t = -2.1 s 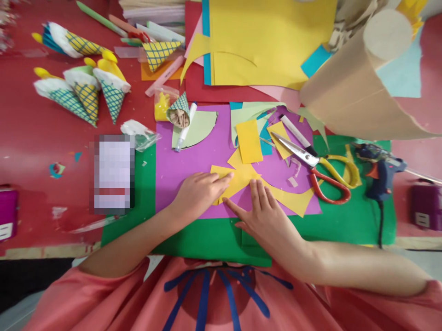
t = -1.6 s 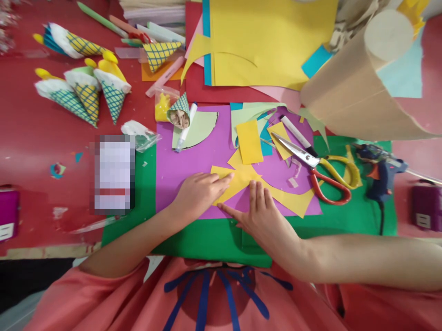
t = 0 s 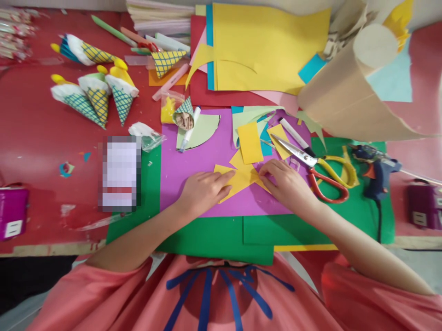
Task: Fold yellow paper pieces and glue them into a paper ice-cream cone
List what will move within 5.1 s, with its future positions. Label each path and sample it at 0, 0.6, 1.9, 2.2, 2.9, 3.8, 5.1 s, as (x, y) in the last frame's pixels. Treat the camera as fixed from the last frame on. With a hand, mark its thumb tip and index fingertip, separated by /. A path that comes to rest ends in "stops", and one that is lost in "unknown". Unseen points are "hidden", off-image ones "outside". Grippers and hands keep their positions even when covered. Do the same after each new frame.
yellow paper sheet with diagonal fold: (235, 179) (240, 179) (226, 159) (227, 162) (230, 166) (235, 176) (229, 183)
left hand: (228, 184)/(234, 172) (231, 174)/(226, 178) (221, 171)/(224, 160) (226, 177)/(225, 159) (220, 177)/(220, 168) (229, 180)/(228, 173) (226, 175)/(228, 174)
right hand: (262, 174)/(260, 177) (263, 157)/(259, 136) (239, 175)/(236, 161) (240, 174)/(236, 160) (248, 175)/(248, 167) (243, 175)/(240, 166) (238, 176)/(236, 177)

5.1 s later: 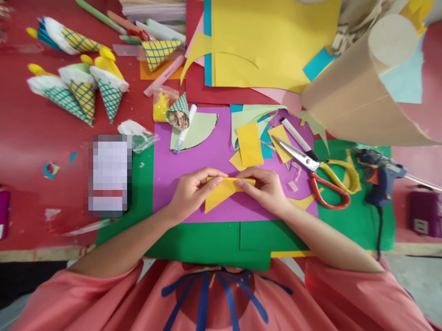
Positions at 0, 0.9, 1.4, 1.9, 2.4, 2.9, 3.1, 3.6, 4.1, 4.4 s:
yellow paper sheet with diagonal fold: (225, 188) (226, 188) (226, 194) (223, 190) (221, 194) (223, 197) (223, 194) stops
left hand: (222, 180)/(225, 178) (217, 176)/(215, 185) (222, 185)/(224, 188) (220, 181)/(221, 184) (222, 184)/(224, 186) (226, 187)/(226, 191) (221, 184)/(223, 186) (218, 178)/(219, 182) (222, 182)/(223, 186) (219, 180)/(219, 184)

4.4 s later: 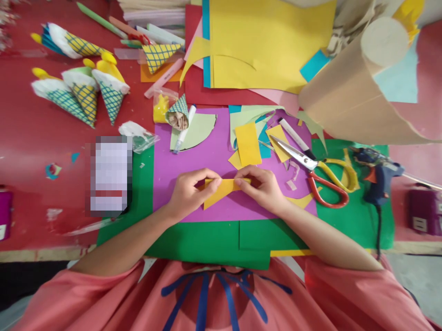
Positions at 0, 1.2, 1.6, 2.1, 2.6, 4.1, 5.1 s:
yellow paper sheet with diagonal fold: (222, 189) (227, 198) (223, 188) (220, 184) (219, 185) (221, 186) (219, 181)
left hand: (218, 179)/(218, 184) (227, 189)/(226, 193) (214, 179)/(213, 185) (207, 172)/(208, 179) (210, 175)/(210, 180) (208, 171)/(207, 178) (210, 173)/(197, 156)
right hand: (234, 179)/(234, 182) (233, 190)/(233, 192) (237, 183)/(239, 186) (244, 170)/(244, 174) (244, 170)/(243, 175) (240, 184)/(230, 173) (240, 180)/(239, 183)

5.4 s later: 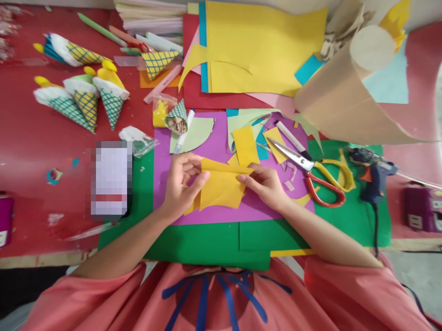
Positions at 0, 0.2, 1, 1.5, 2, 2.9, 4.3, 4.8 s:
yellow paper sheet with diagonal fold: (222, 185) (228, 189) (223, 194) (217, 194) (211, 194) (216, 203) (218, 200) (220, 203)
scissors with red and yellow handles: (307, 165) (307, 165) (307, 165) (306, 164) (333, 174) (284, 197) (284, 195) (275, 196)
left hand: (210, 175)/(200, 159) (215, 183)/(220, 176) (213, 186)/(216, 166) (206, 186)/(210, 165) (203, 184)/(207, 163) (205, 192)/(214, 171) (207, 191)/(216, 171) (209, 194)/(219, 174)
right hand: (238, 175)/(244, 182) (240, 171)/(242, 169) (295, 185)/(290, 176) (316, 182)/(312, 158) (327, 186)/(330, 167) (282, 214)/(276, 188) (287, 205)/(276, 187) (278, 209)/(266, 186)

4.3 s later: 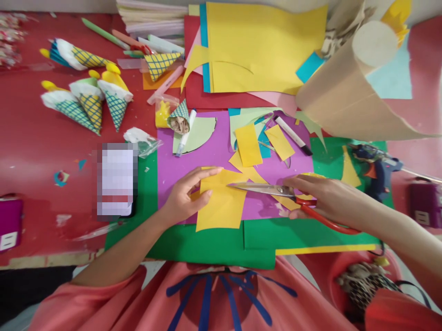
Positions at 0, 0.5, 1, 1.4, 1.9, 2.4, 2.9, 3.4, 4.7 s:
yellow paper sheet with diagonal fold: (222, 199) (224, 202) (226, 203) (225, 203) (227, 205) (226, 206) (227, 207) (217, 190) (218, 154)
scissors with red and yellow handles: (288, 192) (280, 193) (279, 195) (279, 193) (272, 195) (274, 194) (270, 195) (290, 187) (312, 162)
left hand: (212, 190)/(220, 170) (214, 193)/(223, 173) (215, 194)/(225, 174) (214, 194)/(226, 174) (217, 196)/(228, 177) (217, 196)/(228, 176) (218, 197)/(230, 178) (205, 178)/(205, 152) (207, 162)/(209, 149)
right hand: (291, 203)/(279, 185) (282, 207)/(270, 185) (283, 204)/(270, 188) (283, 204)/(270, 185) (275, 206)/(262, 186) (282, 200)/(263, 185) (271, 208)/(260, 188) (289, 195)/(283, 180) (257, 155)/(258, 138)

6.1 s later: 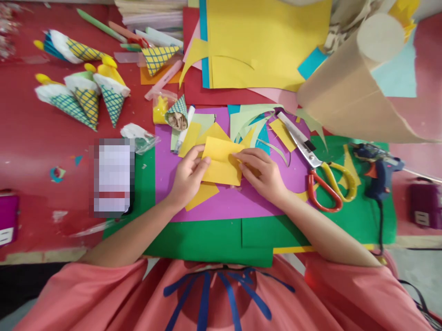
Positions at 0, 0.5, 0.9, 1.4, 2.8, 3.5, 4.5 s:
folded yellow paper rectangle: (222, 162) (219, 162) (227, 157) (229, 169) (237, 162) (240, 168) (243, 158)
left hand: (211, 158)/(211, 148) (205, 154)/(200, 142) (219, 165)/(210, 144) (220, 167)/(221, 163) (219, 173)/(225, 160) (220, 176)/(234, 167) (220, 179)/(239, 163)
right hand: (244, 165)/(231, 157) (261, 145)/(253, 144) (239, 158)/(245, 162) (238, 165)/(232, 159) (243, 157)/(236, 166) (245, 154)/(231, 160) (243, 168)/(242, 148)

